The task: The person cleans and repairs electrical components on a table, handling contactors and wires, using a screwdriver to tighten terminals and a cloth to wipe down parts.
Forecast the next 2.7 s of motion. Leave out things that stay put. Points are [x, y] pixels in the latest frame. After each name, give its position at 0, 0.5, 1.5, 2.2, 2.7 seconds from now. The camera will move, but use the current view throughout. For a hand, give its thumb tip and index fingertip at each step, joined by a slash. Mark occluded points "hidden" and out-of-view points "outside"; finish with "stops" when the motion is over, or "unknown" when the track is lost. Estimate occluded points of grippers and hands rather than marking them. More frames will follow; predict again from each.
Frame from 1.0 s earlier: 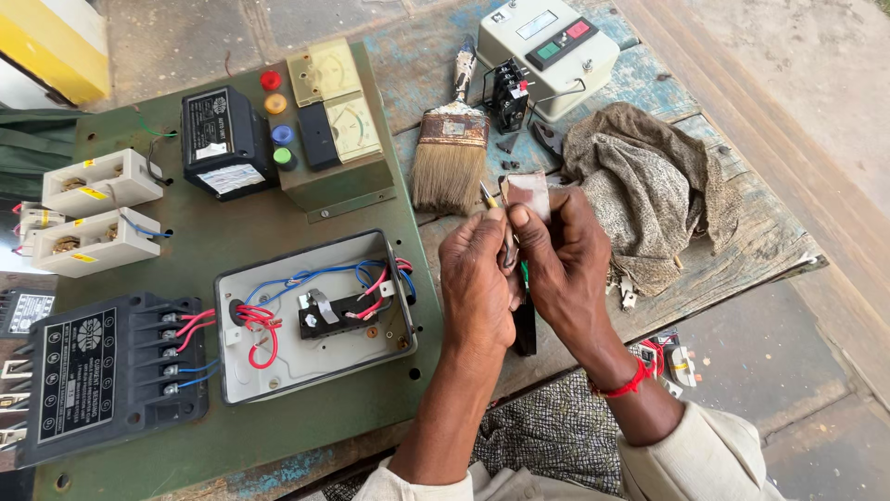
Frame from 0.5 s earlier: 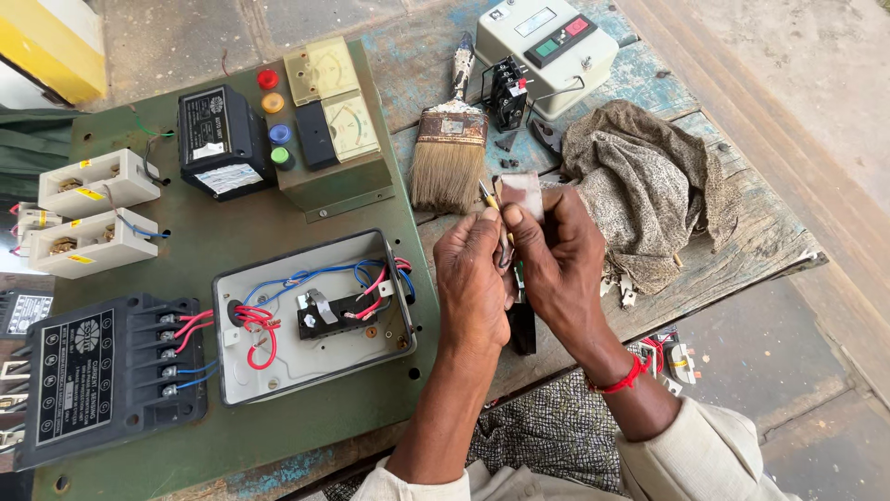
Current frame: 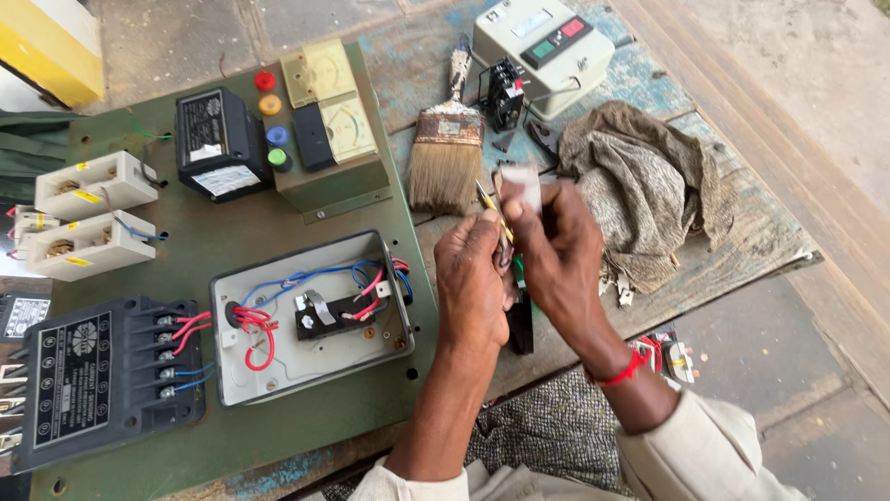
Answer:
small piece of sandpaper: [519, 186] [526, 160] [516, 160] [514, 181] [574, 180]
left hand: [489, 213]/[500, 241] [491, 211]/[499, 244] [497, 213]/[501, 235] [511, 220]/[508, 239] [553, 195]/[534, 226]
right hand: [509, 198]/[520, 210] [517, 184]/[526, 196] [512, 178]/[525, 200] [511, 197]/[517, 214] [560, 217]/[553, 198]

